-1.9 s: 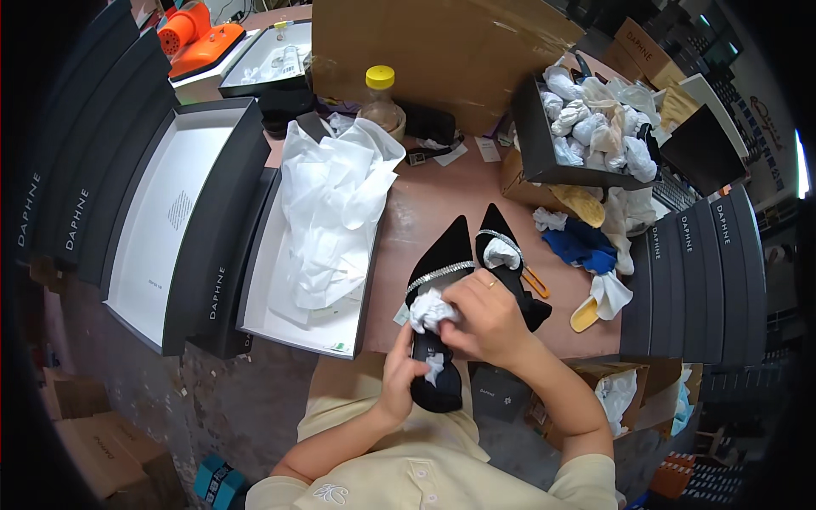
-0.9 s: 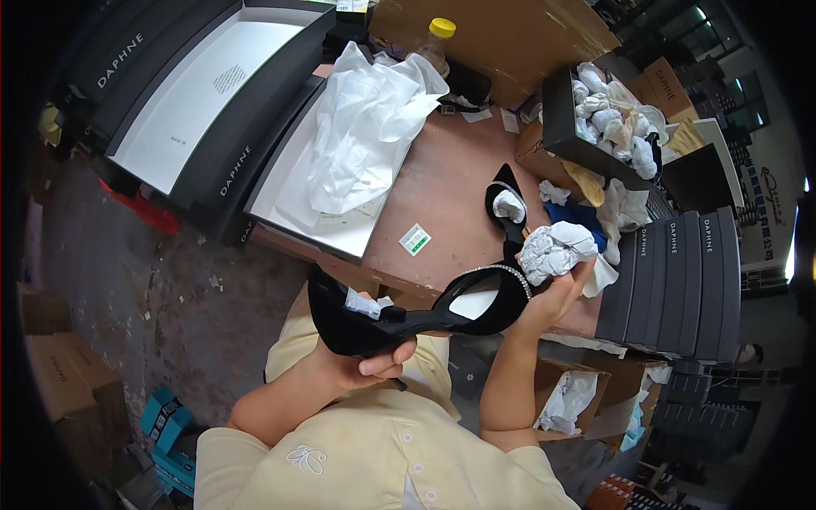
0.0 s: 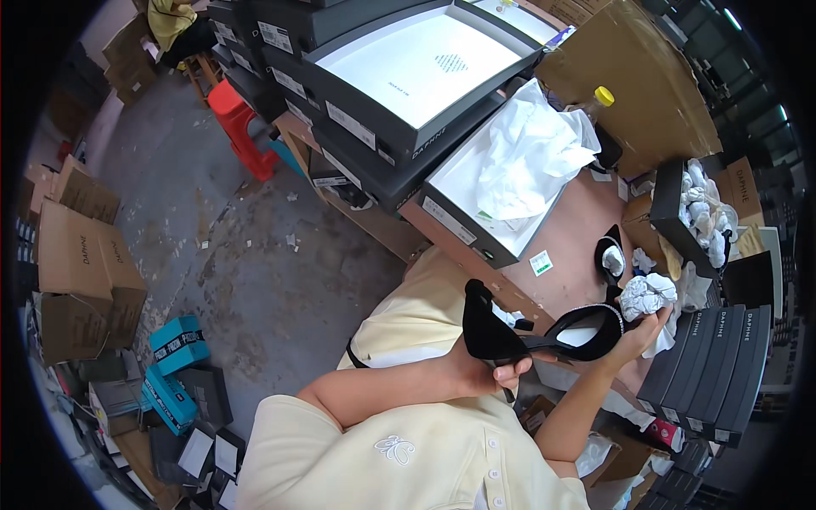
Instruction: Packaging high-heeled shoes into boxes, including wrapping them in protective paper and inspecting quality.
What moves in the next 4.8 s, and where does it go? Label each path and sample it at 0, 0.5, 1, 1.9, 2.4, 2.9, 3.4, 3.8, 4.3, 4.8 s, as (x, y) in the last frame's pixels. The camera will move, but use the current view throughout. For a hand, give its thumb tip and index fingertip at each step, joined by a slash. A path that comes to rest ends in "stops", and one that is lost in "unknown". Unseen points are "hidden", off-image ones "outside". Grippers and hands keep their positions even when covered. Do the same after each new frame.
black high-heeled shoe with rhinestone band: (539, 340) (533, 341) (532, 339) (522, 299) (524, 291) (540, 277) (550, 282) (544, 280) (560, 256) (555, 246)
crumpled white paper wad: (646, 296) (639, 303) (633, 306) (638, 328) (588, 329) (593, 318) (575, 266) (560, 260) (572, 238) (565, 230)
small white buckle wrapper: (506, 315) (496, 314) (498, 312) (466, 283) (473, 275) (484, 264) (531, 331) (524, 321) (546, 284) (543, 269)
left hand: (509, 316)/(549, 356) (502, 310)/(544, 354) (508, 307)/(546, 351) (497, 293)/(536, 315) (500, 284)/(511, 307) (505, 270)/(522, 298) (538, 307)/(533, 266) (534, 294)/(530, 274) (551, 265)/(557, 259) (614, 347)/(634, 332)
right hand: (650, 311)/(661, 291) (642, 315)/(651, 290) (640, 314)/(647, 292) (649, 343)/(655, 310) (568, 320)/(602, 317) (573, 323)/(603, 303) (575, 278)/(586, 258) (565, 272)/(576, 253) (647, 270)/(662, 254) (608, 271)/(613, 256)

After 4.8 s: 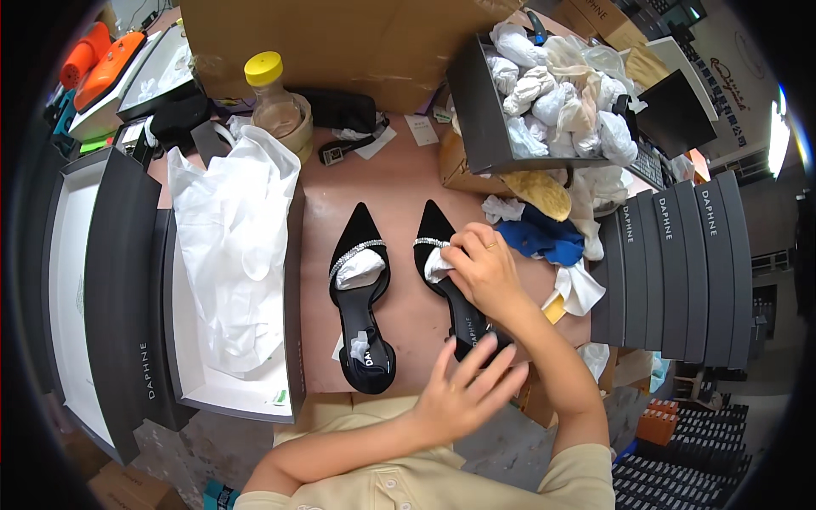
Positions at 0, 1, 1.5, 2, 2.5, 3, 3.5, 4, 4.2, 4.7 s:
black high-heeled shoe with rhinestone band: (358, 303) (365, 299) (352, 338) (357, 337) (354, 336) (325, 388) (336, 388) (361, 427) (361, 434) (354, 424)
black high-heeled shoe with rhinestone band: (451, 287) (457, 286) (464, 337) (449, 331) (469, 348) (478, 380) (476, 400) (458, 435) (459, 438) (448, 438)
crumpled white paper wad: (360, 269) (364, 265) (350, 301) (356, 292) (364, 338) hidden hidden hidden hidden hidden
small white buckle wrapper: (360, 346) (369, 334) (366, 426) (368, 412) (375, 411) (350, 454) hidden hidden hidden hidden
left hand: (501, 392)/(519, 369) (349, 346)/(339, 316) (326, 437)/(335, 342) (339, 407)/(345, 338) (364, 401)/(341, 344) (370, 418)/(370, 395) (341, 421)/(380, 393) (327, 471)/(401, 447) (333, 482)/(402, 458) (321, 451)/(407, 434)
right hand: (454, 269)/(447, 253) (483, 305)/(455, 307) (481, 420)/(454, 341) (491, 408)/(441, 334) (494, 390)/(437, 360) (487, 410)/(410, 372) (501, 421)/(422, 394) (481, 461)/(414, 447) (482, 464)/(414, 446) (481, 436)/(397, 447)

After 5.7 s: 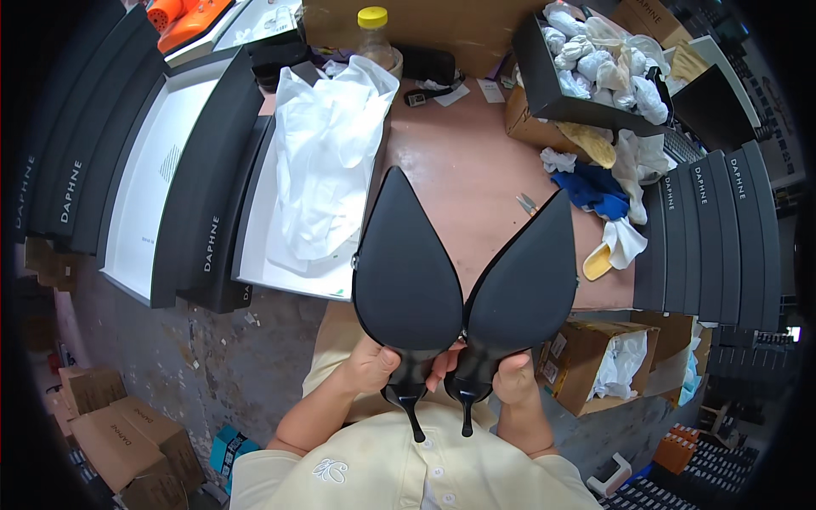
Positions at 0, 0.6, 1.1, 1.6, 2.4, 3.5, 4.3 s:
black high-heeled shoe with rhinestone band: (407, 300) (430, 240) (448, 245) (465, 241) (461, 246) (421, 265) (447, 273)
black high-heeled shoe with rhinestone band: (514, 309) (511, 217) (520, 214) stops
yellow rubber cleaning strip: (597, 261) (597, 261) (641, 273) (685, 285) (642, 259) (666, 222) (379, 13)
white cloth: (624, 241) (624, 241) (631, 243) (681, 222) (612, 247) stops
cream rag: (634, 170) (634, 170) (634, 170) (643, 182) (617, 162) stops
left hand: (384, 356)/(454, 336) (430, 232)/(470, 242) (464, 236)/(485, 243) (482, 237)/(498, 232) (484, 246)/(499, 244) (443, 268)/(459, 262) (456, 288)/(473, 290)
right hand: (523, 355)/(449, 343) (504, 224)/(489, 249) (601, 245)/(614, 235) (704, 259)/(702, 253) (654, 244)/(661, 229) (687, 210)/(678, 197) (381, 15)/(382, 9)

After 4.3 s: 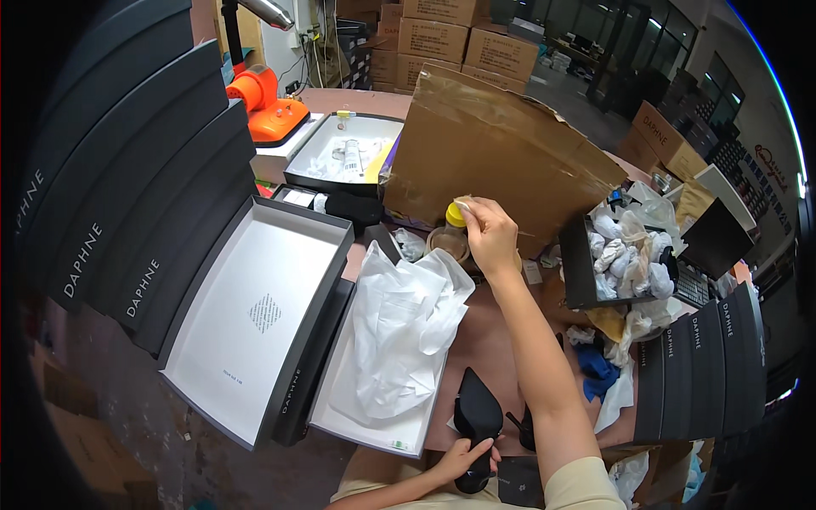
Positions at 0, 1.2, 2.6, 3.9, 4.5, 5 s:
black high-heeled shoe with rhinestone band: (477, 423) (456, 440) (437, 445) (389, 403) stops
black high-heeled shoe with rhinestone band: (525, 427) (525, 427) (525, 427) (474, 440) stops
yellow rubber cleaning strip: (468, 213) (490, 261) (440, 446) (538, 473) (518, 425) (480, 446)
left hand: (490, 440)/(501, 440) (454, 457)/(459, 468) (436, 477)/(430, 487) (472, 466)/(471, 461) (462, 469)/(460, 464) (463, 469)/(461, 465)
right hand: (465, 208)/(466, 200) (473, 220)/(479, 209) (444, 439)/(445, 434) (529, 452)/(530, 446) (506, 414)/(504, 412) (476, 432)/(477, 426)

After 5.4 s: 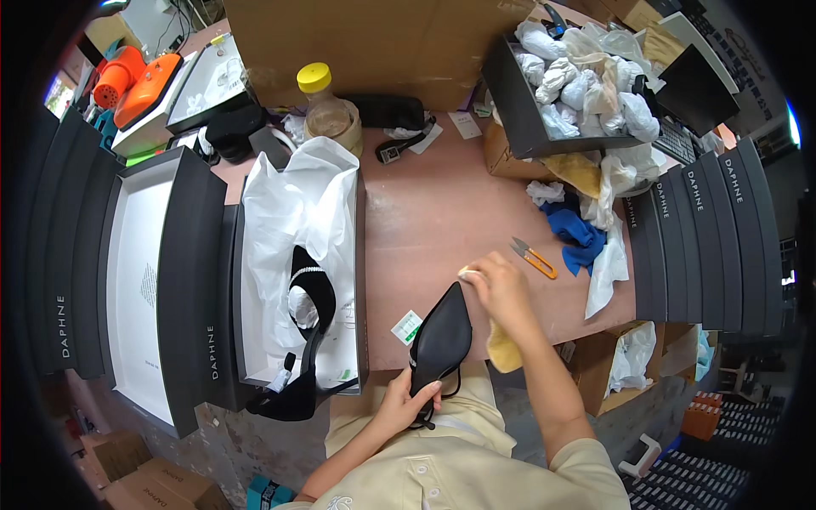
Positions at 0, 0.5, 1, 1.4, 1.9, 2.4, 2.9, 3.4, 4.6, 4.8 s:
black high-heeled shoe with rhinestone band: (310, 335) (310, 335) (310, 335) (310, 335) (279, 380) (447, 294) (447, 296) (453, 300) stops
black high-heeled shoe with rhinestone band: (440, 347) (445, 357) (457, 342) (517, 287) (497, 266) stops
crumpled white paper wad: (302, 306) (302, 306) (302, 306) (302, 306) (261, 336) (443, 279) (443, 275) (447, 279) (451, 287) (451, 287)
yellow rubber cleaning strip: (497, 334) (610, 256) (606, 268) stops
orange thread snips: (534, 259) (534, 259) (534, 259) (534, 259) (534, 259) (530, 254) (547, 346) (517, 363) (488, 384) (489, 391)
small white buckle wrapper: (279, 379) hidden hidden hidden hidden hidden (457, 332) (439, 328) (459, 356) (460, 361)
left hand: (437, 384)/(435, 374) (428, 365)/(455, 359) (442, 353)/(468, 331) (319, 418)/(283, 406) (319, 476)/(274, 468) (485, 369)/(476, 346) (445, 331)/(446, 338) (453, 329)/(447, 324) (438, 355)/(468, 349) (443, 363)/(472, 359)
right hand: (475, 275)/(473, 270) (629, 227)/(640, 213) (497, 429)/(472, 380) (518, 368)/(532, 345) (550, 292)/(562, 261) (528, 259)/(534, 248) (533, 348)/(533, 349) (501, 366)/(503, 350) (506, 387)/(480, 392) (511, 388)/(475, 394)

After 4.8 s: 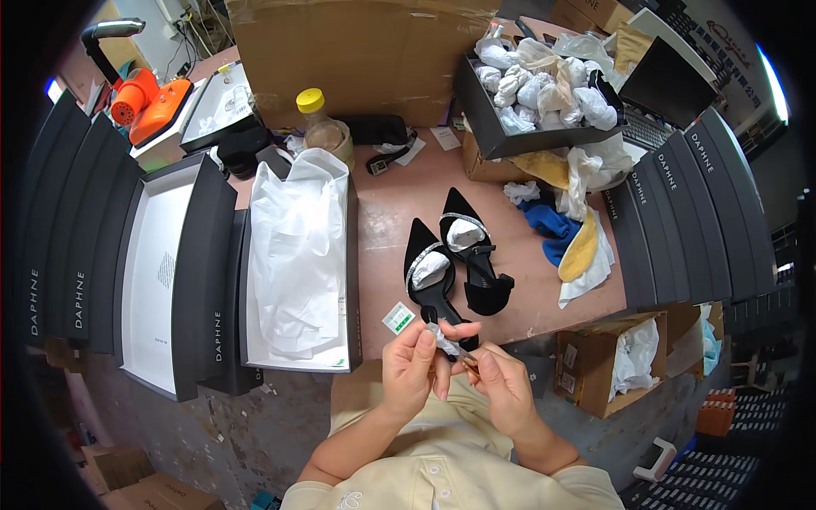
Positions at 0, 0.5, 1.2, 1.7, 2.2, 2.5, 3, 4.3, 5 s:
orange thread snips: (467, 360) (460, 362) (459, 369) (491, 365) (474, 351) (461, 354) (471, 326) hidden hidden
small white buckle wrapper: (442, 339) (448, 348) (449, 356) (437, 343) (433, 337) (434, 340) (440, 333) (677, 391) hidden
left hand: (421, 332)/(450, 331) (429, 337)/(457, 337) (431, 347)/(456, 347) (418, 333)/(444, 329) (430, 339)/(423, 311) (431, 338)/(431, 316) (425, 329)/(439, 321) (390, 320)/(388, 306) (412, 324)/(412, 306)
right hand: (486, 354)/(456, 368) (472, 362)/(450, 379) (461, 376)/(451, 375) (462, 372)/(467, 351) (457, 349)/(455, 330) (455, 351)/(453, 330) (451, 328)/(449, 329) (677, 400)/(677, 404) (560, 278)/(559, 268)

